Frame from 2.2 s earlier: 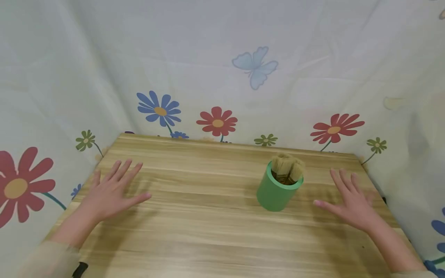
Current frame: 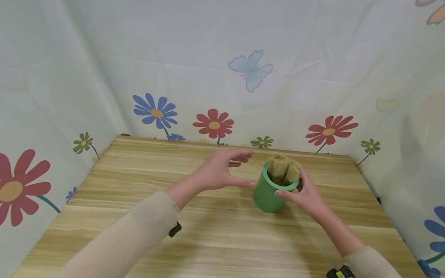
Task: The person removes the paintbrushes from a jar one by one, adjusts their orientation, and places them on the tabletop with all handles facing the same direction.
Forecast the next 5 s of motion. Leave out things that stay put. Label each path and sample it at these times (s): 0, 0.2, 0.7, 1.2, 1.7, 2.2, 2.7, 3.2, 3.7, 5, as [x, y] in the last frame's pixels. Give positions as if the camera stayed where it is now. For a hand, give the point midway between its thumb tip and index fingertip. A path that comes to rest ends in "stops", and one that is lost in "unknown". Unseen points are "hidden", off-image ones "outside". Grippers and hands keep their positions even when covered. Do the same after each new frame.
wide paintbrush with yellow handle: hidden hidden hidden hidden [280, 170] [280, 170] [280, 172] [279, 172] [277, 171] [272, 144]
left hand: [249, 168] [255, 167] [265, 166] [269, 166] [271, 165] [273, 165] [273, 164] [272, 164] [271, 161] [263, 121]

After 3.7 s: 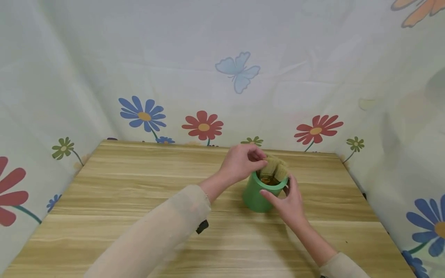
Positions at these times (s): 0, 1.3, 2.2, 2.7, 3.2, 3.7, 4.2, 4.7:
wide paintbrush with yellow handle: [268, 171] [261, 143] [189, 163] [156, 177] [138, 187] [128, 192] stops
left hand: [261, 161] [252, 120] [185, 139] [155, 151] [140, 162] [130, 166] stops

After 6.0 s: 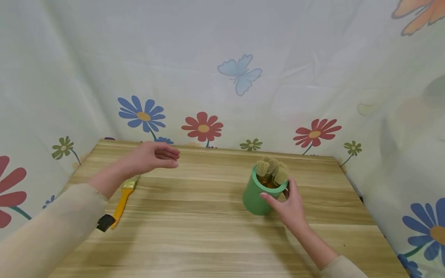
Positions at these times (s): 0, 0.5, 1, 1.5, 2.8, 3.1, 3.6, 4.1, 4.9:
narrow paintbrush with yellow handle: [261, 172] [261, 172] [261, 172] [261, 172] [261, 173] [261, 172] [262, 169] [261, 156] [227, 140]
left hand: [176, 159] [208, 158] [232, 161] [248, 163] [258, 165] [259, 162] [260, 153] [256, 133] [218, 114]

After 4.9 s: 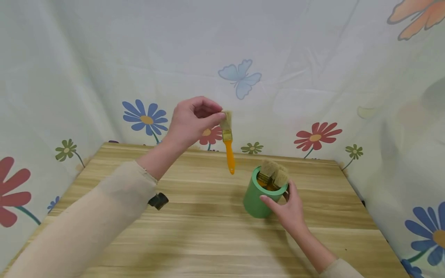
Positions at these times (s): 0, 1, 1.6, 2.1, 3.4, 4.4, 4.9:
narrow paintbrush with yellow handle: [228, 141] [176, 174] [155, 190] [155, 196] [155, 194] [151, 192] [151, 193]
left hand: [219, 115] [178, 144] [160, 160] [161, 169] [159, 168] [154, 169] [155, 159]

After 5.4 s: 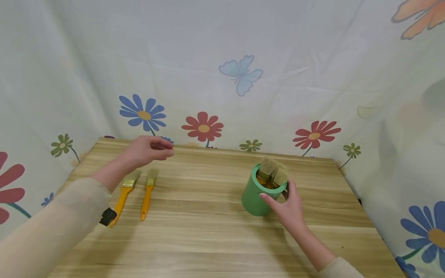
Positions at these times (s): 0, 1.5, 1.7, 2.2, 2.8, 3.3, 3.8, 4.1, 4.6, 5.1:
narrow paintbrush with yellow handle: hidden hidden hidden [280, 179] [280, 179] [279, 181] [277, 179] [274, 177] [267, 171] [263, 165]
left hand: [171, 151] [262, 171] [266, 172] [272, 172] [275, 175] [275, 178] [272, 174] [271, 165] [267, 157] [260, 145]

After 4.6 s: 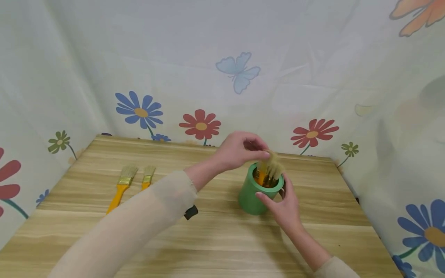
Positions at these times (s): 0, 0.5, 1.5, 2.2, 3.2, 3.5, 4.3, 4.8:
narrow paintbrush with yellow handle: [264, 169] [259, 163] [224, 141] [191, 165] [166, 184] [164, 187] [163, 183] [162, 187]
left hand: [263, 154] [256, 142] [218, 120] [190, 144] [167, 157] [167, 159] [166, 157] [165, 162]

